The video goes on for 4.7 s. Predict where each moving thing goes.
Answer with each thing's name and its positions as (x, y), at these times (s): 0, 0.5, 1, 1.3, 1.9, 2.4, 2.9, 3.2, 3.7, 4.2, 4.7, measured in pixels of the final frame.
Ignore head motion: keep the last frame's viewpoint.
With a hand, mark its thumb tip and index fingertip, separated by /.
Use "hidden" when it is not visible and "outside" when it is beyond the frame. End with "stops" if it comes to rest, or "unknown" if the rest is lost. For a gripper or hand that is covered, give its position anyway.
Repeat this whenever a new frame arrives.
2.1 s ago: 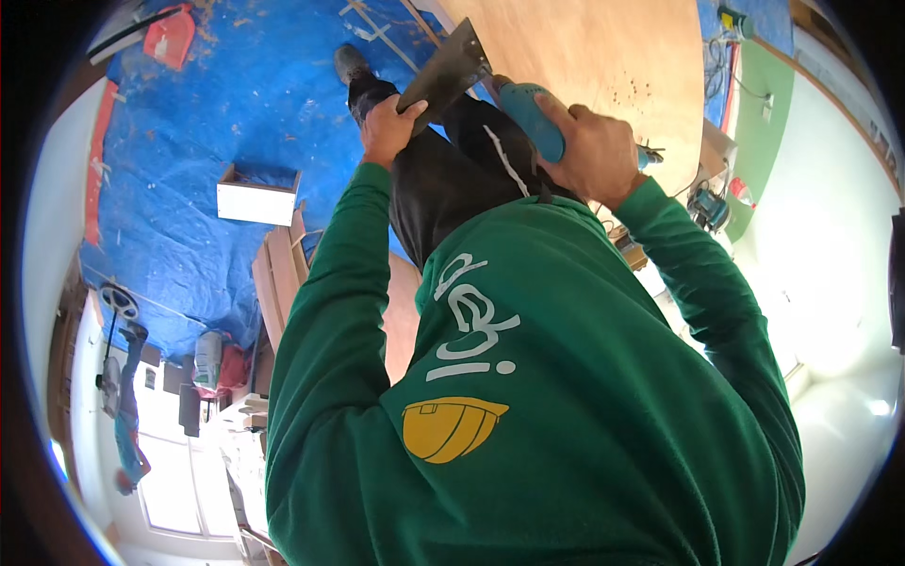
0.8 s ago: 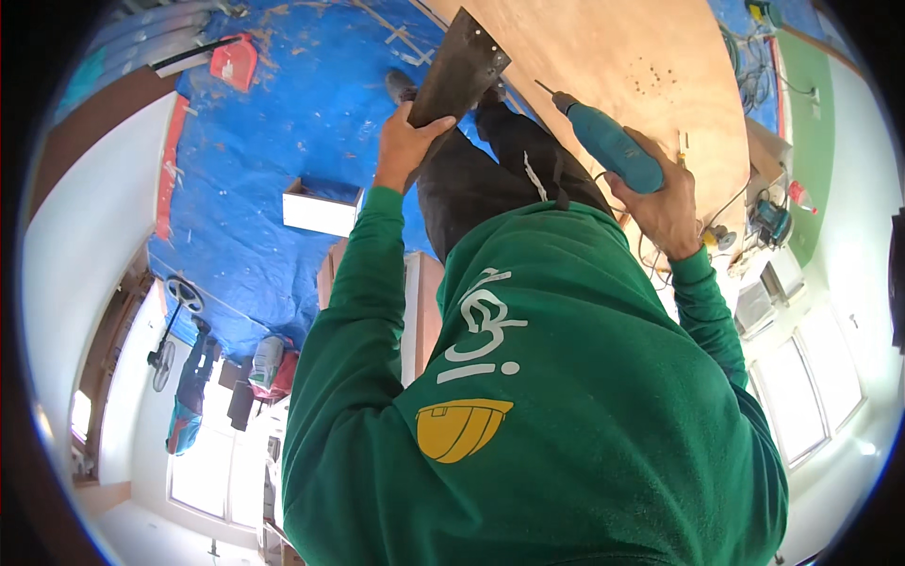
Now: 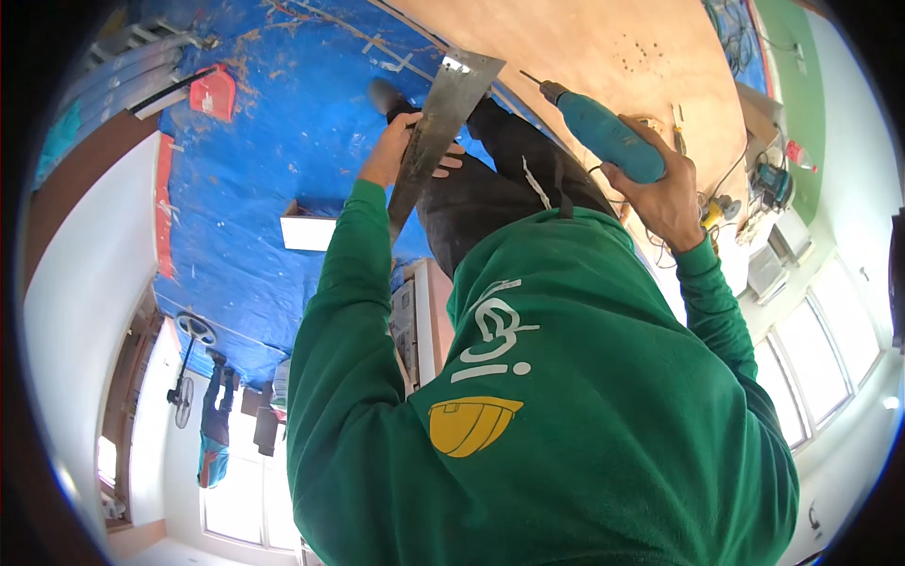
teal electric drill: (611, 136) (556, 96) (527, 76) (522, 74) (500, 76) (500, 84) (507, 70) (501, 79) (502, 74) (510, 63) (507, 52)
dark steel saw blade: (438, 123) (446, 112) (454, 107) (455, 108) (460, 104) stops
left hand: (421, 113)/(455, 131) (444, 119)/(433, 124) (447, 121)/(434, 123) (449, 122)/(433, 124) (452, 122)/(436, 124) stops
right hand: (609, 168)/(621, 118) (566, 128)/(572, 80) (543, 103)/(542, 62) (539, 104)/(536, 61) (530, 109)/(513, 57) (536, 115)/(521, 69) (534, 94)/(520, 58) (535, 109)/(513, 67) (531, 94)/(517, 56) (530, 89)/(523, 49) (528, 77)/(525, 34)

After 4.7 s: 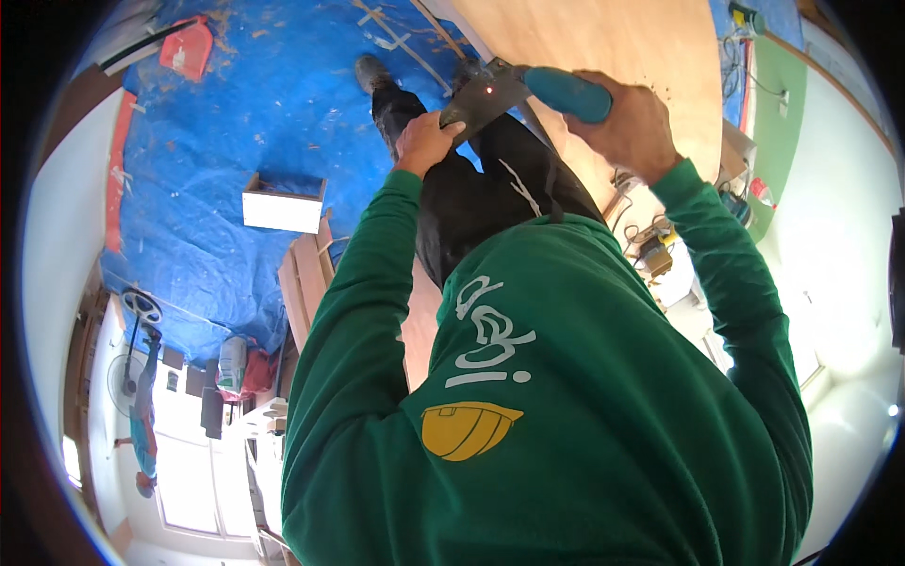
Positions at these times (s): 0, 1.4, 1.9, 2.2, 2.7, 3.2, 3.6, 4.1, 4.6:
teal electric drill: (567, 93) (647, 102) (602, 70) (592, 56) (587, 50) (612, 81) stops
dark steel saw blade: (474, 105) (486, 94) (463, 127) (406, 147) (396, 119) (523, 164) (565, 244) (618, 261) (647, 280)
left hand: (463, 125)/(441, 126) (468, 133)/(434, 114) (463, 153)/(433, 144) (400, 174)/(381, 167) (381, 146)/(367, 133) (517, 174)/(497, 157) (566, 259)/(555, 246) (622, 278)/(610, 264) (642, 293)/(635, 281)
right hand: (572, 118)/(579, 73) (662, 107)/(640, 95) (615, 74)/(592, 67) (604, 61)/(584, 49) (597, 60)/(580, 74) (577, 222)/(571, 220) (675, 273)/(673, 269) (663, 216)/(658, 222) (679, 293)/(680, 286)

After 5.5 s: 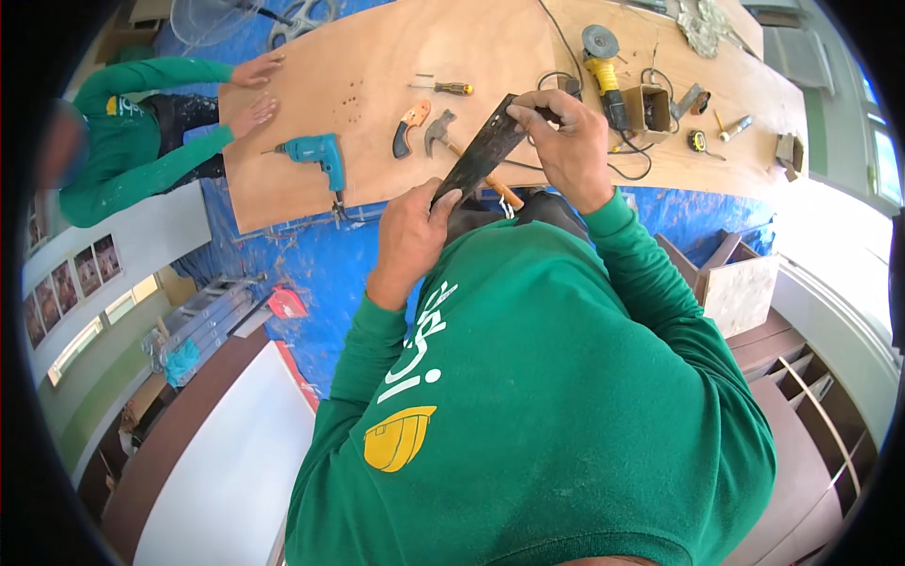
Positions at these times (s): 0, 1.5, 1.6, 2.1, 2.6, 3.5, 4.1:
dark steel saw blade: (478, 160) (535, 244) (542, 242) (523, 236) (471, 221) (491, 211) (558, 146)
left hand: (457, 191)/(442, 198) (528, 255)/(519, 257) (537, 256)/(526, 257) (519, 257)/(508, 264) (461, 239)/(454, 243) (476, 215)/(474, 211) (532, 154)/(535, 157)
right hand: (517, 112)/(517, 108) (613, 52)/(615, 54) (608, 54)/(613, 58) (616, 37)/(618, 39) (484, 119)/(484, 116) (559, 204)/(550, 208) (584, 172)/(557, 222)

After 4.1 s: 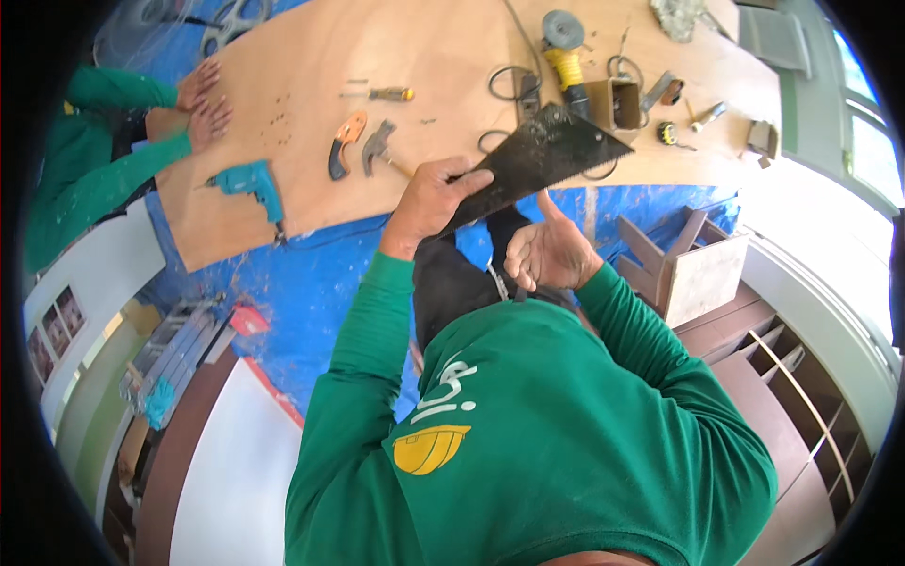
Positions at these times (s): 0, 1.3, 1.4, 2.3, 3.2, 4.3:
dark steel saw blade: (516, 167) (635, 146) (652, 147) (675, 88) (689, 91) (641, 85)
orange and black saw handle: (342, 143) (342, 143) (342, 143) (341, 167) (493, 209) (518, 252)
left hand: (486, 179)/(489, 181) (525, 146)/(522, 150) (432, 147)/(438, 156) (339, 164)/(345, 124) (493, 201)/(476, 146) (510, 226)/(513, 171)
right hand: (547, 190)/(517, 259) (631, 166)/(619, 150) (647, 166)/(634, 160) (658, 133)/(656, 126) (713, 110)/(678, 90) (637, 128)/(609, 101)

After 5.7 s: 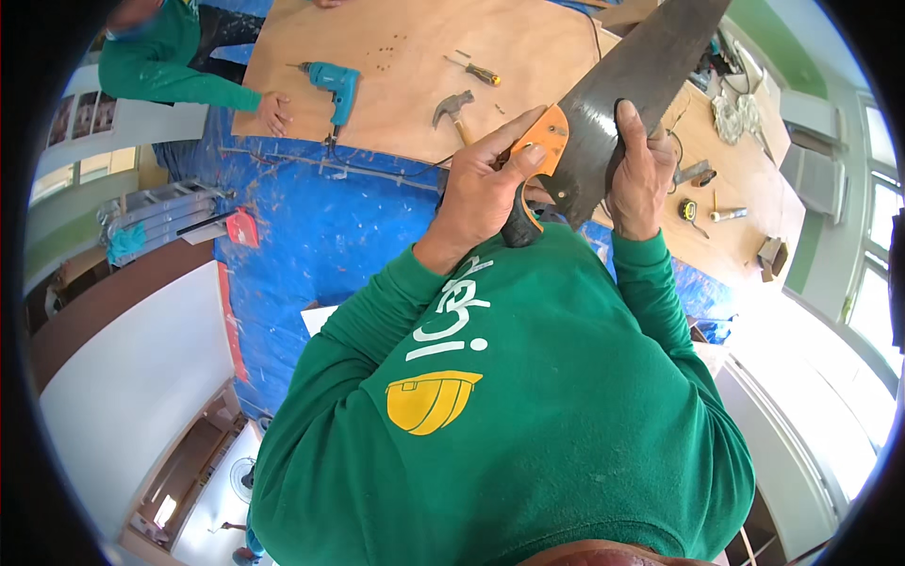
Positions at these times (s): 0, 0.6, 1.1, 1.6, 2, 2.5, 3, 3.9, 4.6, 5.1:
dark steel saw blade: (632, 88) (631, 74) (630, 75) (636, 72) (635, 71) (632, 51) (626, 54) (638, 56) (634, 58) (637, 64)
orange and black saw handle: (532, 164) (534, 160) (533, 155) (535, 153) (534, 152) (533, 135) (529, 131) (535, 128) stops
left hand: (541, 149)/(542, 114) (544, 142)/(546, 110) (544, 138)/(546, 105) (545, 138)/(547, 103) (545, 137)/(549, 103) (506, 85)/(547, 99) (528, 148)/(528, 108) (535, 138)/(535, 98) (533, 148)/(533, 105) (533, 145)/(528, 102)
right hand: (629, 107)/(614, 99) (629, 93)/(615, 91) (630, 94)/(615, 88) (636, 97)/(622, 88) (635, 95)/(621, 85) (636, 70)/(622, 59) (630, 67)/(616, 58) (642, 74)/(629, 65) stops

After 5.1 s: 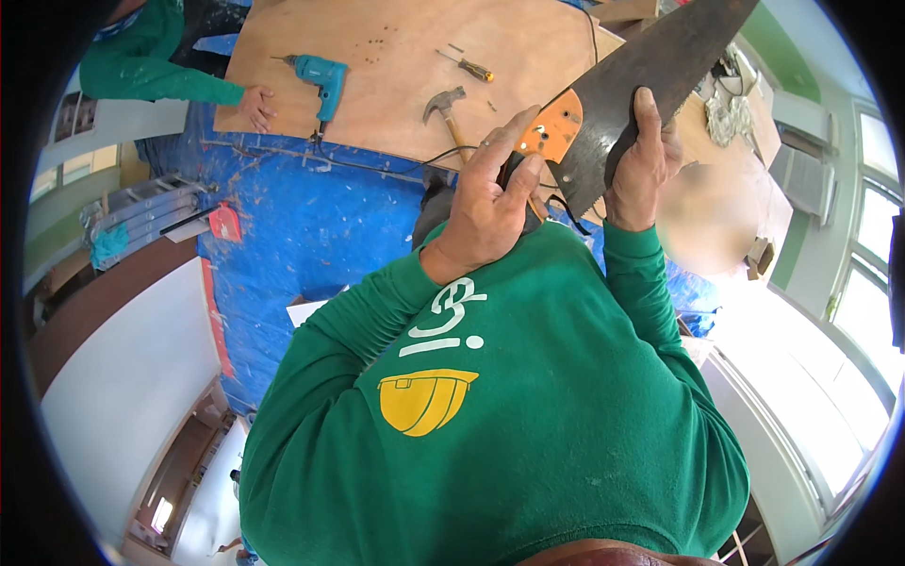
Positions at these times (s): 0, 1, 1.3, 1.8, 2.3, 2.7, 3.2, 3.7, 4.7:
dark steel saw blade: (646, 79) (646, 87) (643, 87) (627, 77) (617, 76) (600, 90) (409, 104) (407, 122) (470, 65)
orange and black saw handle: (540, 146) (537, 148) (536, 151) (526, 165) (519, 169) (510, 172) (377, 221) (377, 194) (449, 174)
small metal screw: (492, 106) (492, 106) (492, 106) (492, 106) (492, 106) (492, 106) (492, 106) (495, 111) (438, 147)
left hand: (536, 159)/(532, 113) (533, 159)/(533, 119) (533, 163)/(534, 126) (531, 148)/(533, 113) (525, 153)/(523, 115) (512, 157)/(518, 135) (372, 205)/(378, 195) (376, 176)/(382, 171) (454, 158)/(457, 149)
right hand: (647, 97)/(634, 84) (643, 105)/(627, 96) (642, 106)/(625, 97) (625, 101)/(613, 87) (615, 99)/(601, 86) (596, 97)/(583, 94) (432, 136)/(429, 149) (500, 118)/(505, 115) (461, 149)/(455, 143)

